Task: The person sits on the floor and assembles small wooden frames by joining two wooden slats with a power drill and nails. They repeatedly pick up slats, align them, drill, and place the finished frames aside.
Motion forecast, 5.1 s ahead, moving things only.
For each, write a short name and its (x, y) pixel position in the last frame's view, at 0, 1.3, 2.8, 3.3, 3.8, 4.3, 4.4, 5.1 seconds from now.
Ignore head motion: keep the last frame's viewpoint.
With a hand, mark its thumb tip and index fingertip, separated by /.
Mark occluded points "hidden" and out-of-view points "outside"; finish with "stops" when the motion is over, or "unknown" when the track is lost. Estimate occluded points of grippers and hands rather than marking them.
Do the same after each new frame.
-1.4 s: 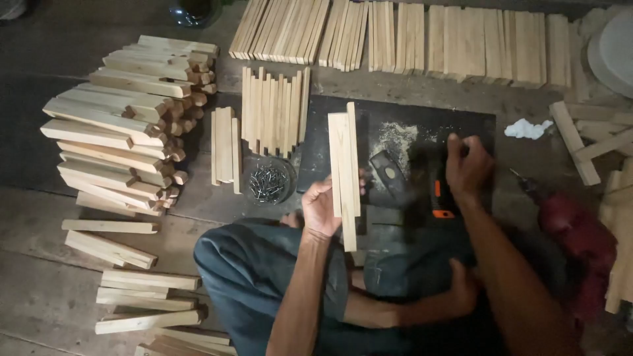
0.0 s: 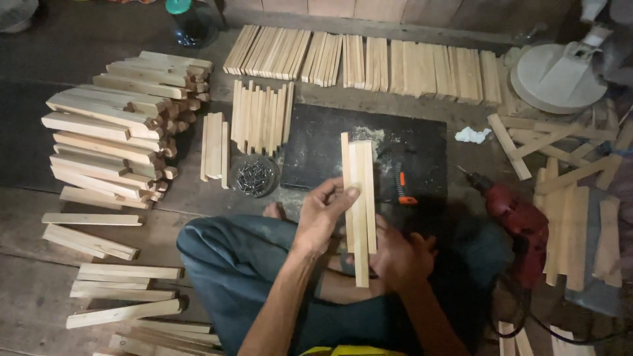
pivoting wooden slat frame: (359, 203) (353, 193) (352, 203) (337, 238) (343, 247) (340, 247) (342, 246) (344, 203)
left hand: (357, 190)/(359, 184) (348, 159)/(344, 151) (339, 171)/(349, 172) (332, 194)/(343, 206) (341, 222)/(348, 220) (342, 220)/(354, 227) (345, 220)/(357, 225) (353, 178)/(347, 187)
right hand: (412, 232)/(373, 216) (367, 207)/(347, 204) (356, 213)/(356, 211) (390, 228)/(361, 215) (355, 205)/(360, 203) (354, 206)/(348, 200) (357, 206)/(350, 200) (521, 230)/(527, 249)

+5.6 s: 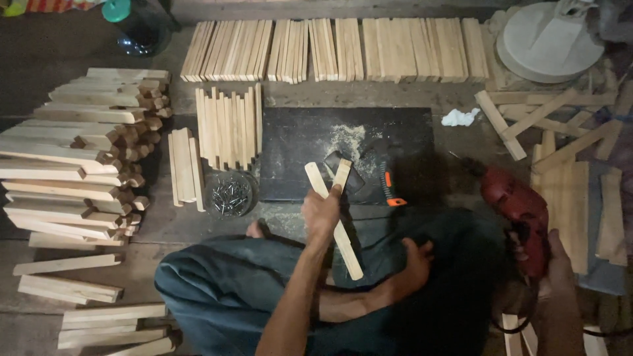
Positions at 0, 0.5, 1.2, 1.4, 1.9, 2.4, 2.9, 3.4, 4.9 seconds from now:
red power drill: (516, 208) (532, 206) (398, 177) (397, 177) (396, 175) (394, 162) (378, 157) (374, 155) (511, 195)
right hand: (553, 226)/(520, 226) (573, 252)/(552, 231) (417, 193)/(427, 136) (416, 195)/(425, 137) (416, 193)/(425, 136) (408, 170)/(395, 157) (398, 180)/(399, 172) (395, 181)/(400, 146) (544, 224)/(509, 206)

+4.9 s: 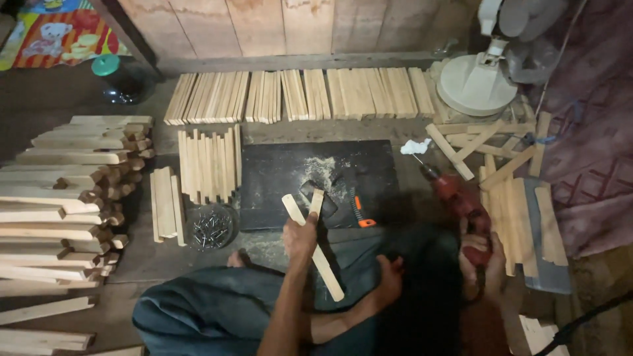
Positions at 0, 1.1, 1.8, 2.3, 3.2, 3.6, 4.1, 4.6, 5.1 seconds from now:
pivoting wooden slat frame: (312, 240) (317, 240) (312, 212) (322, 250) (318, 245) (318, 243) (316, 244) (317, 244) (309, 244)
red power drill: (463, 208) (460, 221) stops
hammer with orange and black handle: (358, 204) (358, 204) (358, 204) (358, 204) (354, 206) (352, 206) (357, 201) (350, 203) (332, 216)
left hand: (313, 213)/(302, 225) (314, 211)/(305, 226) (306, 216)/(297, 223) (319, 223)/(308, 226) (318, 217)/(308, 226) (318, 217)/(307, 229) (316, 217)/(307, 232) (317, 216)/(308, 231) (299, 243)/(314, 258)
right hand: (493, 231)/(464, 218) (335, 219)/(338, 200) (210, 232)/(209, 231) (291, 191)/(291, 186) (315, 199)/(321, 200) (349, 211)/(371, 198) (366, 209)/(361, 209) (343, 220)/(355, 203) (341, 223)/(347, 215)

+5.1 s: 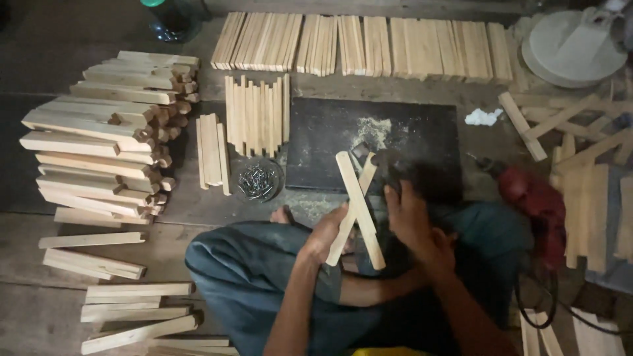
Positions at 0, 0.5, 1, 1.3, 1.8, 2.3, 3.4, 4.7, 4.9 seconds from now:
pivoting wooden slat frame: (356, 206) (341, 199) (342, 199) (342, 200) (343, 201) (343, 201) (326, 168) (264, 220) outside
hammer with orange and black handle: (394, 178) (452, 195) (388, 186) (444, 185) (452, 214) (413, 188) (367, 171) (413, 176) (410, 166)
left hand: (347, 203)/(359, 220) (344, 214)/(330, 204) (326, 211)/(326, 207) (325, 213)/(326, 209) (326, 213)/(326, 208) (325, 213)/(326, 207) (322, 171)/(327, 188) (284, 259)/(261, 241) outside
right hand: (393, 188)/(398, 181) (437, 208)/(434, 192) (386, 204)/(396, 195) (417, 202)/(429, 190) (411, 225)/(414, 229) (398, 215)/(415, 206) (363, 182)/(360, 196) (407, 163)/(416, 170) (405, 167)/(415, 173)

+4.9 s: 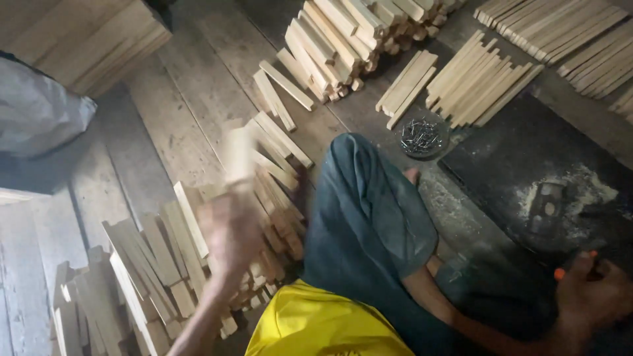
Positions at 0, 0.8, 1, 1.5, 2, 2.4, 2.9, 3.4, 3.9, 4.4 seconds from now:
hammer with orange and black handle: (589, 255) (583, 259) (593, 263) (599, 264) (593, 265) (595, 263) (598, 265) (591, 261) (588, 258) (587, 258)
joined pair of wooden slats: hidden hidden hidden hidden hidden hidden hidden (316, 85) (499, 182) (497, 180)
bunch of wooden slat pieces: hidden (306, 51) (306, 51) (306, 51) (310, 50) (285, 71) (285, 87) stops
left hand: (242, 195)/(250, 209) (314, 126)/(306, 122) (337, 81)/(318, 91) (328, 70)/(320, 86) (333, 84)/(326, 75) (305, 101)/(301, 102) (336, 89)/(332, 97) (333, 92)/(339, 99) (479, 227)/(468, 223) (484, 214)/(465, 219)
right hand: (584, 250)/(586, 266) (574, 264)/(583, 273) (580, 267)/(582, 282) (587, 266)/(597, 282) (584, 266)/(594, 282) (584, 266)/(594, 280) (591, 266)/(596, 282) (587, 261)/(582, 284) (574, 261)/(587, 271) (578, 264)/(592, 272)

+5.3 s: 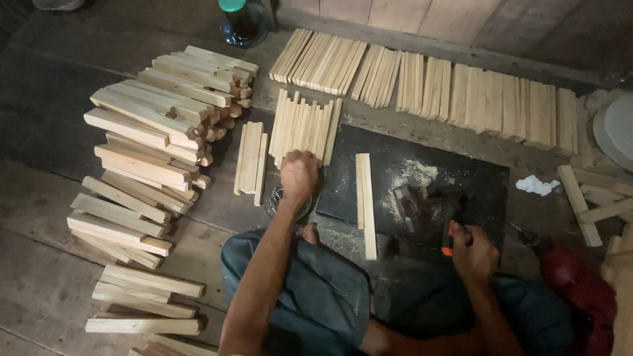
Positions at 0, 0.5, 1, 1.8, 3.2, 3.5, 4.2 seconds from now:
thin wooden slat: hidden hidden hidden (324, 124) (356, 174) (355, 186) (350, 207)
left hand: (312, 161)/(310, 160) (317, 166)/(318, 157) (322, 163)/(316, 157) (323, 156)/(314, 151) (352, 203)/(348, 187) (355, 223)/(353, 215) (358, 232)/(350, 226)
right hand: (456, 224)/(461, 231) (457, 224)/(460, 233) (456, 225)/(459, 233) (458, 226)/(454, 235) (459, 227)/(463, 231) (469, 232)/(472, 233) (369, 255)/(381, 239)

